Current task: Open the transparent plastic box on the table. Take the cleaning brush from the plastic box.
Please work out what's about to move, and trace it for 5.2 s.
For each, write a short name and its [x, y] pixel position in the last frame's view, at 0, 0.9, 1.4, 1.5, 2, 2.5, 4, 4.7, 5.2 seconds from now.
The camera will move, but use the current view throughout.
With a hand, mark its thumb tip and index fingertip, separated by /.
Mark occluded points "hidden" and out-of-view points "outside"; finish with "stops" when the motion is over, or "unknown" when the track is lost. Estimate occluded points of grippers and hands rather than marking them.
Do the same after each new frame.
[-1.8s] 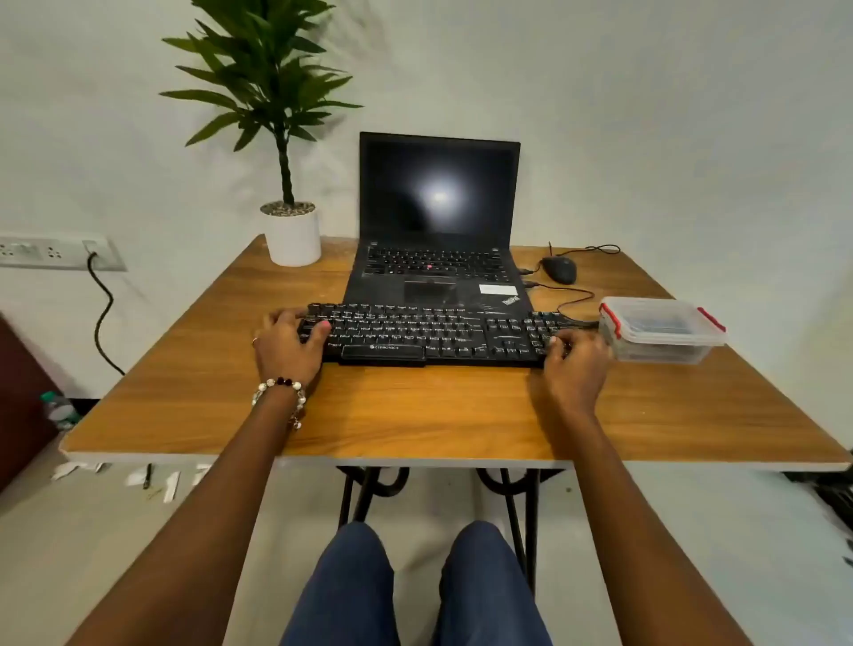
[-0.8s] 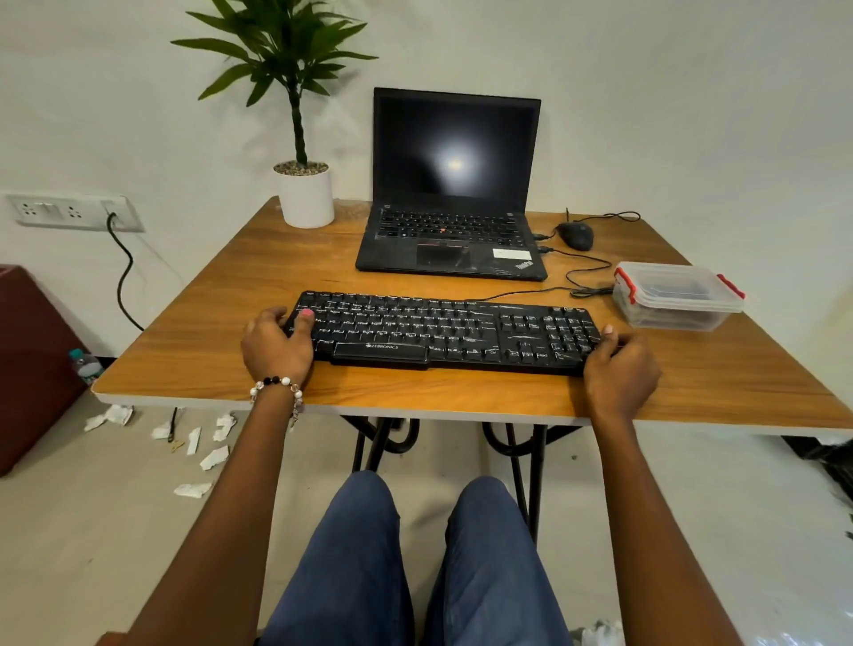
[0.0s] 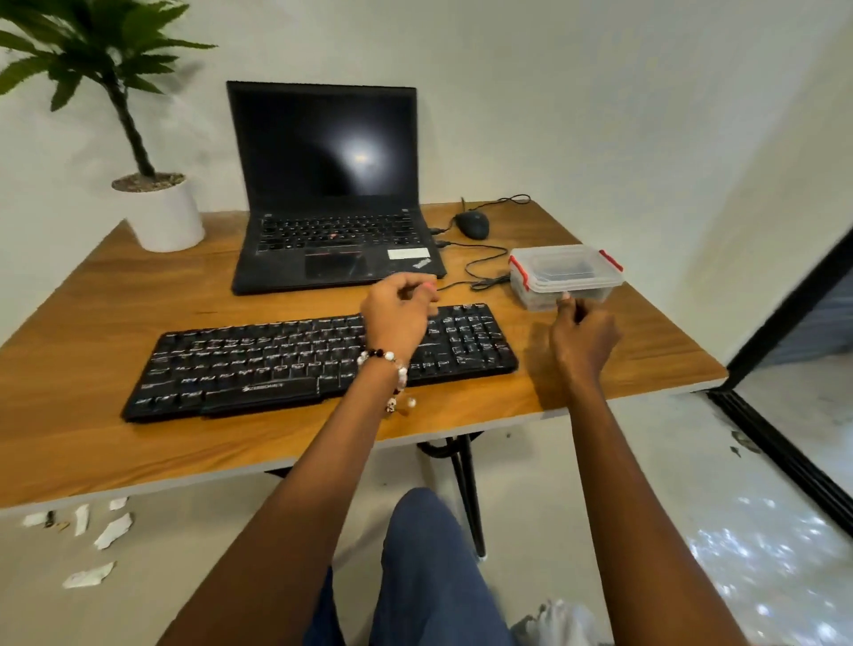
transparent plastic box lid: [565, 266] [565, 266] [561, 265] [562, 264] [581, 242] [598, 343] [588, 342] stops
black cleaning brush: hidden hidden hidden hidden hidden [571, 275] [566, 235] [442, 346] [385, 338]
left hand: [427, 285]/[433, 280] [523, 263]/[516, 271] [523, 259]/[513, 272] [522, 264]/[520, 274] [533, 247]/[533, 235] [559, 325]/[548, 315] [495, 272]/[504, 267] [325, 337]/[333, 326] [243, 330]/[252, 318]
right hand: [566, 292]/[562, 297] [611, 255]/[613, 274] [601, 253]/[606, 269] [605, 249]/[611, 270] [635, 256]/[632, 245] [645, 330]/[647, 316] [577, 220]/[554, 221] [434, 342]/[424, 320] [358, 339]/[365, 317]

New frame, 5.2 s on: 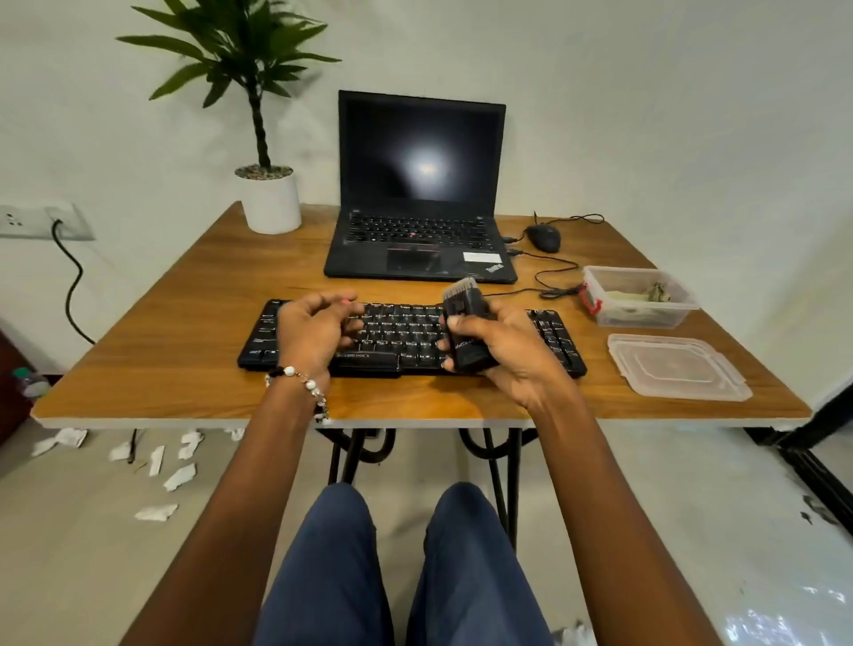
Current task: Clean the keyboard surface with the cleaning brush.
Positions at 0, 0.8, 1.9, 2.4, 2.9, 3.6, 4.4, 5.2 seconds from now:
black cleaning brush: [467, 326] [338, 266] [280, 254] [300, 257] [297, 266] [315, 260] [330, 267] [329, 264]
left hand: [345, 302]/[353, 293] [255, 300]/[254, 294] [263, 302]/[262, 304] [267, 297]/[265, 292] stops
right hand: [446, 322]/[451, 305] [335, 242]/[343, 257] [259, 260]/[284, 251] [269, 268]/[297, 255] [273, 275]/[296, 266] [290, 270]/[310, 260] [307, 273]/[325, 263] [309, 270]/[326, 262]

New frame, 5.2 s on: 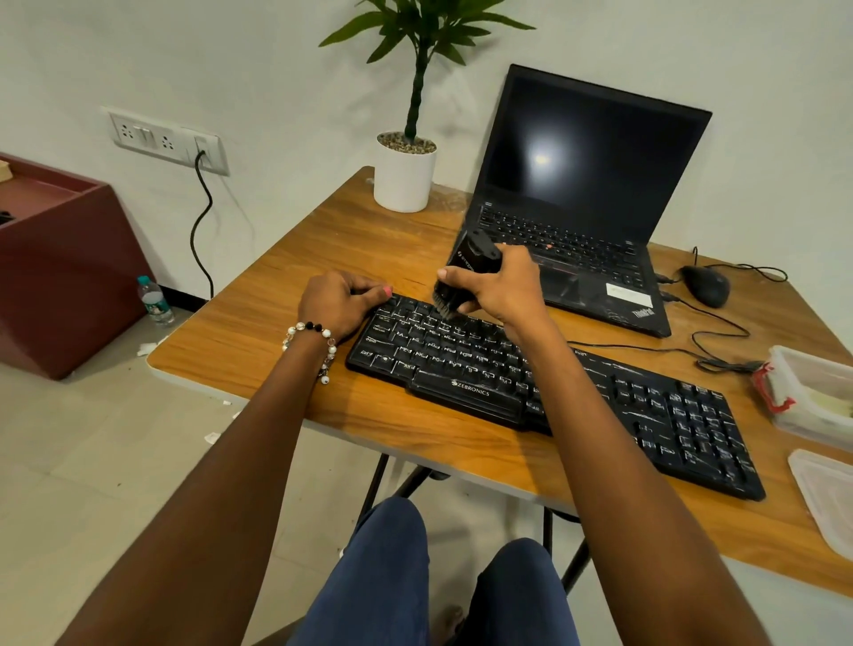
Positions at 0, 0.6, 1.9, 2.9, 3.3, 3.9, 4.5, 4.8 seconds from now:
black cleaning brush: [465, 270] [424, 263] [444, 260] [456, 267] [475, 269] [453, 262] [404, 268] [406, 258]
left hand: [391, 287]/[385, 286] [388, 288]/[386, 286] [388, 287]/[385, 286] [388, 288]/[384, 287] [389, 287]/[384, 285] [386, 287]/[381, 285] [374, 290]/[378, 286] [377, 291]/[380, 286]
right hand: [443, 274]/[463, 268] [403, 255]/[428, 256] [423, 255]/[440, 259] [434, 266]/[448, 265] [452, 272]/[468, 270] [431, 266]/[444, 265] [382, 285]/[405, 268] [381, 275]/[409, 255]

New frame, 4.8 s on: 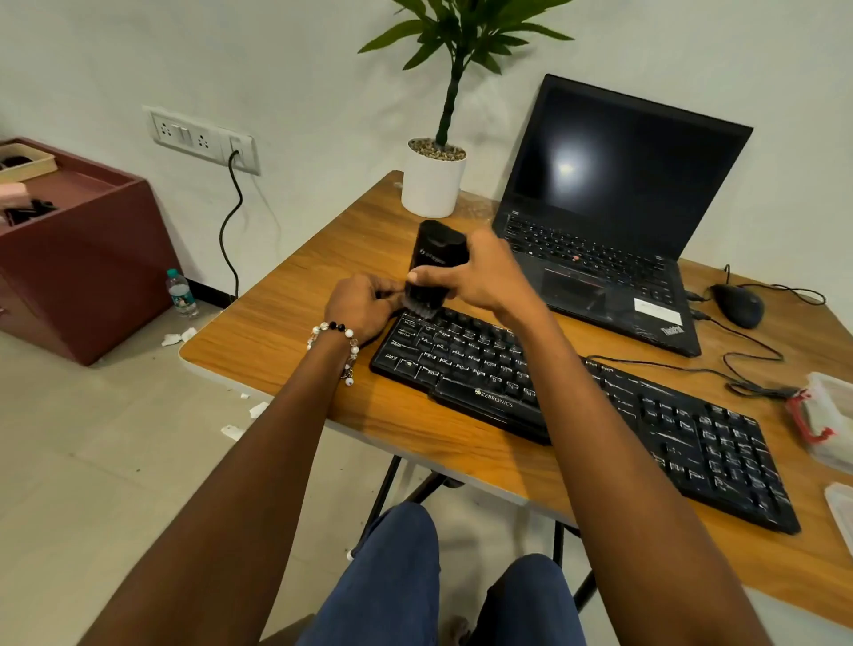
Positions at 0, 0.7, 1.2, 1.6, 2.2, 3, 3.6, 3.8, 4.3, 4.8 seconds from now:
black cleaning brush: [435, 265] [473, 280] [468, 277] [499, 290] [492, 300] [498, 279] [491, 294] [484, 288] [471, 278] [466, 285]
right hand: [409, 280]/[437, 262] [445, 291]/[471, 270] [442, 291]/[468, 279] [471, 298]/[497, 284] [469, 314]/[493, 303] [475, 268]/[503, 286] [470, 277]/[503, 279] [465, 274]/[495, 287] [448, 270]/[477, 286] [444, 277]/[470, 283]

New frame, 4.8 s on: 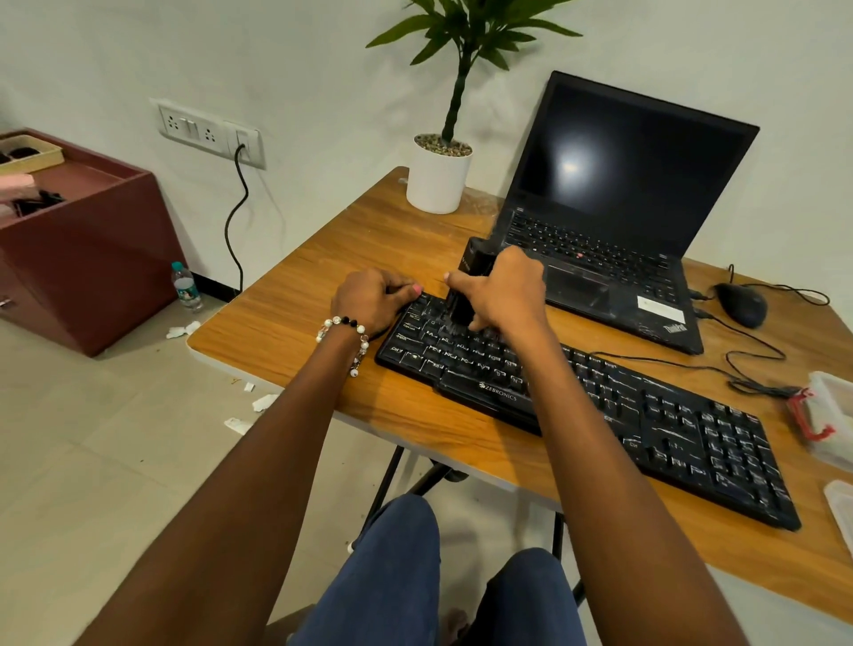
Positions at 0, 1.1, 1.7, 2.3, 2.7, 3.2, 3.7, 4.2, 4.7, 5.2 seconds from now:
black cleaning brush: [471, 280] [459, 270] [446, 268] [437, 276] [431, 284] [462, 284] [476, 293] [502, 306] [522, 308] [542, 316]
left hand: [419, 284]/[416, 284] [418, 284]/[416, 284] [415, 285]/[415, 284] [405, 286]/[414, 287] [399, 288]/[410, 288] [417, 285]/[416, 285] stops
right hand: [449, 272]/[475, 278] [439, 259]/[461, 269] [425, 257]/[454, 269] [413, 287]/[436, 282] [409, 299]/[433, 294] [437, 299]/[459, 288] [454, 311]/[471, 292] [477, 315]/[505, 311] [493, 310]/[526, 307] [515, 310]/[556, 310]

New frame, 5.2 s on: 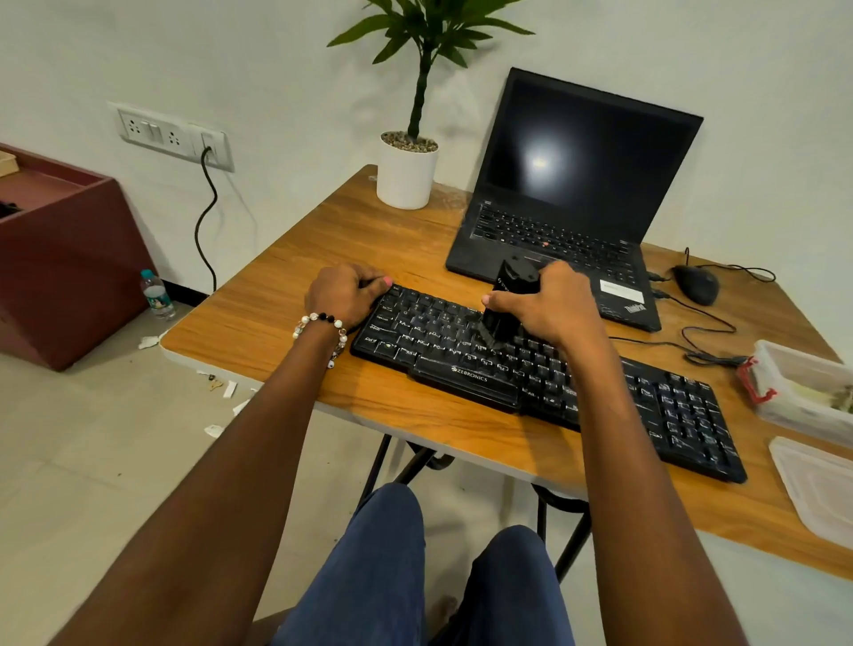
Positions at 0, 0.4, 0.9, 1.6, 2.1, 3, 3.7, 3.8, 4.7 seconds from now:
black cleaning brush: [508, 300] [493, 292] [493, 296] [486, 276] [484, 283] [474, 275] [464, 281] [464, 290] [457, 274]
right hand: [482, 295]/[521, 294] [472, 282]/[493, 292] [473, 284]/[498, 292] [465, 258]/[489, 281] [465, 265]/[490, 288] [452, 257]/[476, 283] [442, 270]/[468, 300] [439, 278]/[466, 304] [434, 254]/[458, 283]

